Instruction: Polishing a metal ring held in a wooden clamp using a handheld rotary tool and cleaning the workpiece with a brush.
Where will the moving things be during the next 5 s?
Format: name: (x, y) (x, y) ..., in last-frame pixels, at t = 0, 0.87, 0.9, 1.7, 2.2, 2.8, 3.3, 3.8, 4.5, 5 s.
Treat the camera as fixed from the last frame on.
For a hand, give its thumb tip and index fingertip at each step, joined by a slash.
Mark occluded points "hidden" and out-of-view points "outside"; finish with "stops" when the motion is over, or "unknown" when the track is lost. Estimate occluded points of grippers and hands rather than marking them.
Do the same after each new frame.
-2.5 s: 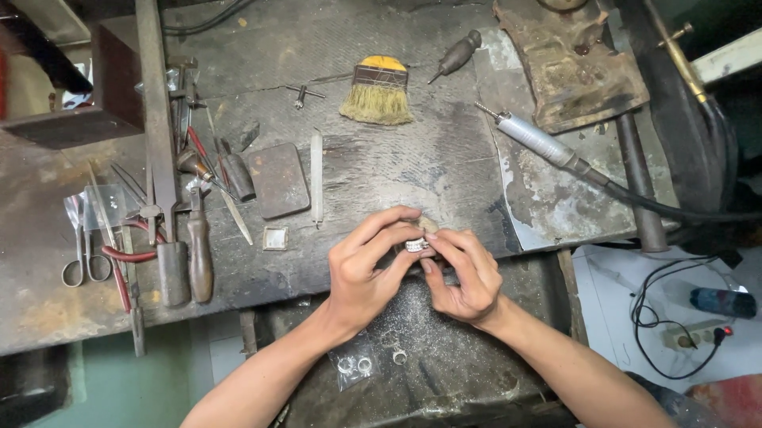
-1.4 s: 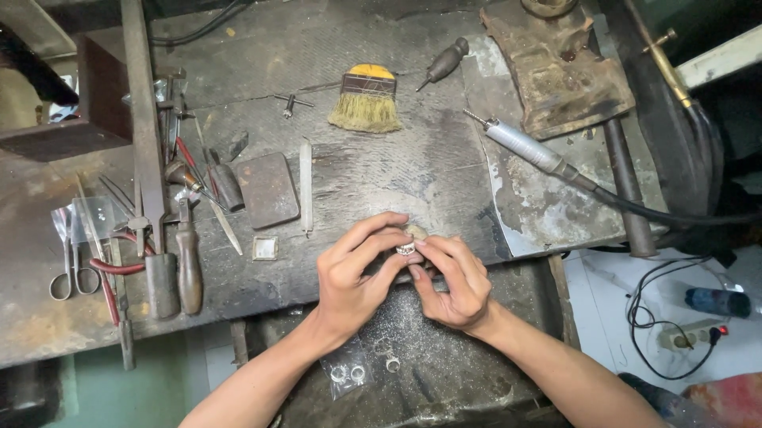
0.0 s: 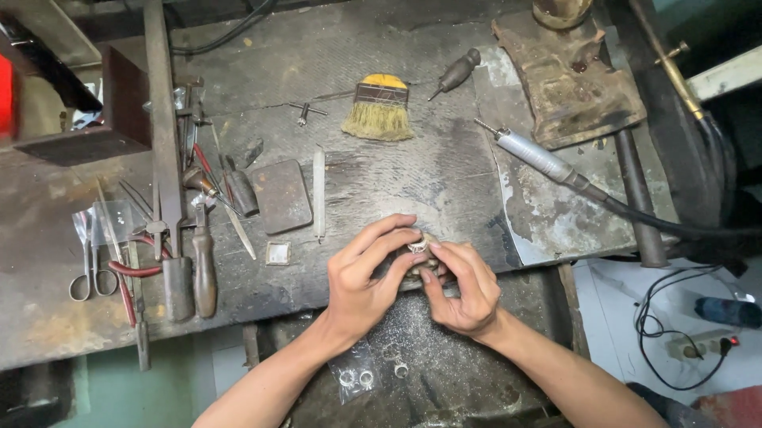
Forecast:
silver ring: (418, 246) (382, 239) (382, 239) (382, 239) (382, 239) (382, 239) (396, 232) (423, 230) stops
silver rotary tool handpiece: (535, 158) (530, 157) (532, 157) (557, 323) (534, 323) (563, 297) (541, 228) (524, 243) (513, 254) (508, 254)
flat pale grey abrasive stick: (319, 193) (319, 193) (319, 193) (396, 290) (421, 311) (355, 250) (318, 236) stops
left hand: (421, 249)/(419, 236) (351, 231)/(350, 208) (342, 222)/(338, 197) (400, 283)/(400, 256) (429, 300)/(420, 276) (367, 243)/(360, 219) (398, 240)/(406, 220) (416, 240)/(424, 231) (417, 240)/(417, 237) (418, 239)/(416, 239)
right hand: (420, 265)/(429, 244) (523, 167)/(537, 151) (521, 168)/(534, 151) (546, 313)/(590, 308) (506, 313)/(575, 318) (540, 290)/(602, 296) (529, 224)/(549, 216) (504, 244)/(541, 231) (489, 254)/(535, 249) (480, 255)/(527, 251)

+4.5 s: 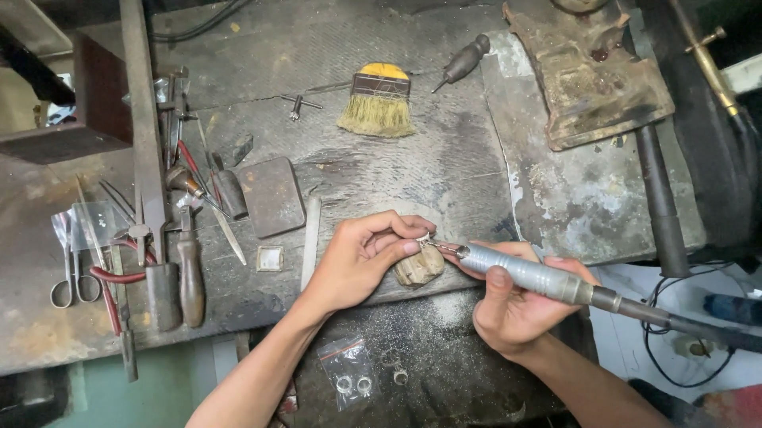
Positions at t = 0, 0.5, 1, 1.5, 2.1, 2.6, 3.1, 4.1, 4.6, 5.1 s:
left hand: (417, 247)/(417, 244) (418, 246)/(416, 246) (419, 245)/(404, 251) (417, 244)/(399, 251) (420, 241)/(407, 252) stops
right hand: (496, 267)/(548, 264) (486, 268)/(540, 267) (468, 264)/(509, 254) (460, 266)/(477, 244) (470, 263)/(485, 251) (469, 261)/(483, 249) (463, 262)/(476, 244) (468, 261)/(482, 249) (462, 259)/(480, 246) (461, 259)/(475, 248)

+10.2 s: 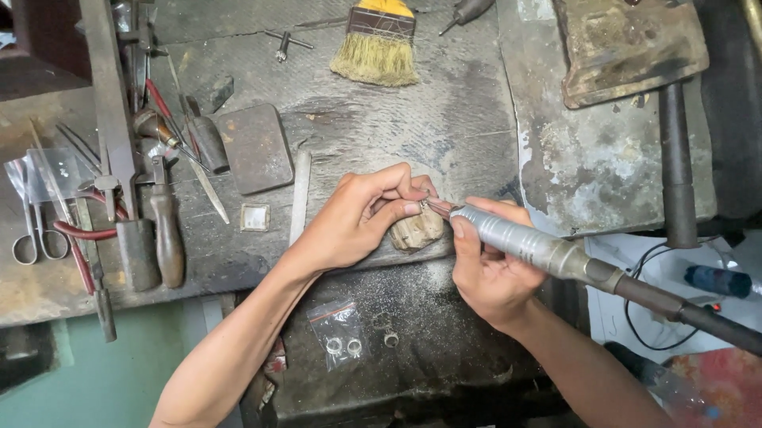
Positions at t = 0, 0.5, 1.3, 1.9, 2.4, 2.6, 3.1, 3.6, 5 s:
silver rotary tool handpiece: (518, 241) (523, 247) (561, 226) (543, 224) (521, 231) (518, 229) (517, 227) (516, 235) (508, 234)
right hand: (458, 216)/(489, 202) (469, 224)/(484, 212) (519, 223)/(568, 205) (515, 220)/(521, 202) (482, 222)/(512, 207) (482, 220)/(510, 204) (457, 221)/(482, 199) (456, 225)/(482, 202) (448, 222)/(469, 204)

